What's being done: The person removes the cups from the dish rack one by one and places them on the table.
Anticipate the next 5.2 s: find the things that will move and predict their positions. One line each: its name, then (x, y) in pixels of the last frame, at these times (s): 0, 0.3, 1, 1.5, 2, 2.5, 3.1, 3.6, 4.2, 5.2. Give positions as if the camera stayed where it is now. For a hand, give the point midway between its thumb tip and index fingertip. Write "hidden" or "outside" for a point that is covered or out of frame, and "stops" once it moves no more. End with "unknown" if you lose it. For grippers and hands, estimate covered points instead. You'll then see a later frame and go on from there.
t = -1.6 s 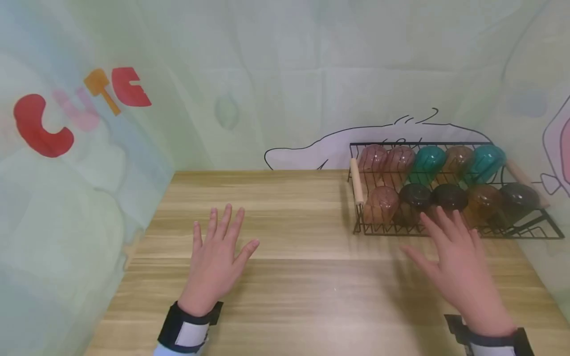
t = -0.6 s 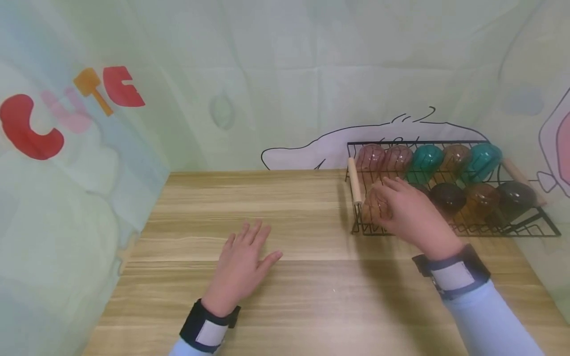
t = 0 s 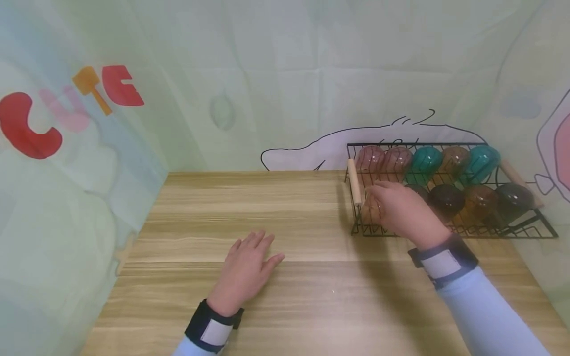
pink translucent cup: (376, 204) (375, 203) (380, 201) (365, 201) (327, 212) (311, 214) (307, 217) (306, 217) (276, 202) (211, 186)
left hand: (268, 244) (267, 245) (266, 240) (261, 228) (272, 226) (274, 217) (284, 217) (284, 214) (253, 196) (201, 184)
right hand: (359, 203) (358, 205) (367, 201) (354, 201) (320, 214) (309, 222) (304, 226) (302, 227) (329, 224) (354, 220)

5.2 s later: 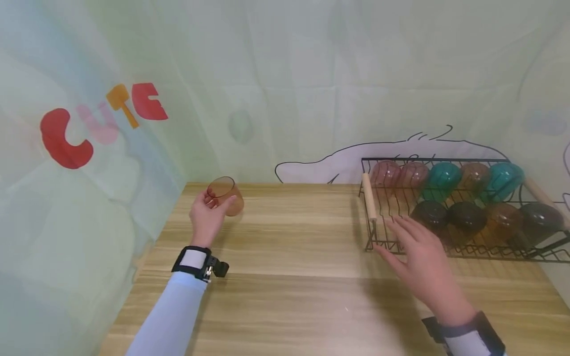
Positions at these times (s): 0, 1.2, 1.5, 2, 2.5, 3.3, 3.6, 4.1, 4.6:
dark gray translucent cup: (427, 218) (427, 218) (427, 218) (427, 218) (422, 222) (419, 223) (418, 223) (418, 213) (401, 204)
left hand: (217, 194) (210, 190) (207, 184) (236, 194) (281, 233) (294, 259) (295, 260) (294, 258) (291, 249)

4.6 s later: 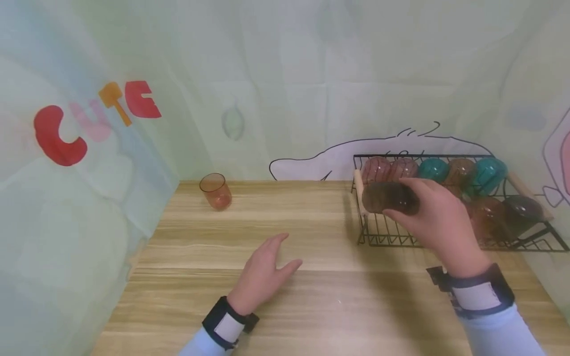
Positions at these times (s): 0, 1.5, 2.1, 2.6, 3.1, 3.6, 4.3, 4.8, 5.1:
dark gray translucent cup: (390, 198) (318, 224) (317, 226) (313, 224) (290, 211) (257, 194) (250, 191) stops
left hand: (285, 244) (291, 222) (291, 221) (290, 219) (270, 207) (244, 191) (238, 186) stops
right hand: (379, 197) (315, 234) (314, 237) (312, 236) (334, 225) (343, 220) stops

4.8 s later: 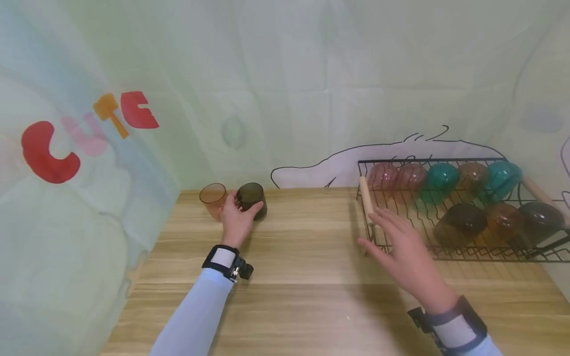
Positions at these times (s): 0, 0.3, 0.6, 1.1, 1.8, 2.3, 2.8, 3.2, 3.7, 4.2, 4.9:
dark gray translucent cup: (460, 224) (460, 224) (460, 224) (460, 224) (460, 224) (460, 224) (454, 228) (453, 229) (451, 232) (445, 224) (406, 208)
left hand: (241, 196) (240, 195) (239, 195) (235, 202) (260, 225) (287, 250) unknown
right hand: (352, 227) (353, 227) (354, 227) (357, 228) (388, 218) (426, 211) (429, 215) (428, 217) (434, 220) (434, 216) (398, 206)

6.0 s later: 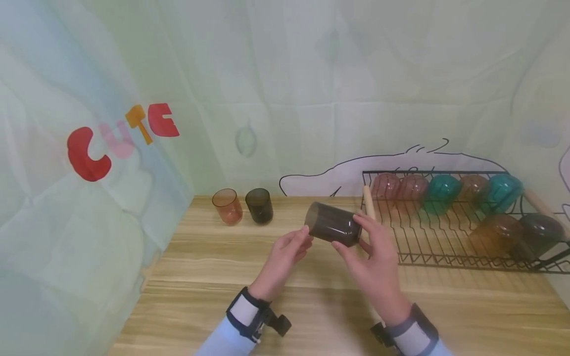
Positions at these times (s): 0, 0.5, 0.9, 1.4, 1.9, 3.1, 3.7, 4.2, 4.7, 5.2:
dark gray translucent cup: (333, 224) (329, 226) (327, 229) (325, 231) (323, 229) (294, 214) (289, 209) stops
left hand: (297, 229) (300, 229) (303, 229) (302, 230) (300, 227) (280, 208) (277, 204) (280, 202) stops
right hand: (334, 231) (329, 233) (327, 235) (326, 239) (326, 240) (355, 231) (370, 226) (377, 226) (382, 234) (380, 241)

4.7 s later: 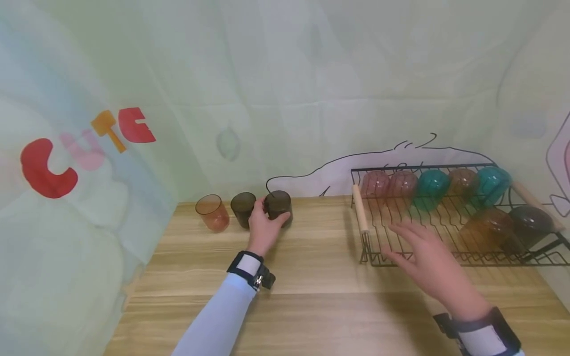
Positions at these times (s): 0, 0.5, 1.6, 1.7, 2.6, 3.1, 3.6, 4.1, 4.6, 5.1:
amber translucent cup: (486, 229) (486, 229) (486, 229) (486, 229) (476, 231) (472, 230) (464, 219) (414, 209) (364, 213) (331, 225)
left hand: (267, 203) (266, 202) (262, 208) (262, 209) (279, 245) (279, 250) (280, 248) (278, 243) (278, 234) (281, 230)
right hand: (373, 236) (371, 244) (393, 228) (402, 225) (459, 219) (455, 223) (453, 210) (404, 203) (365, 211) (330, 225)

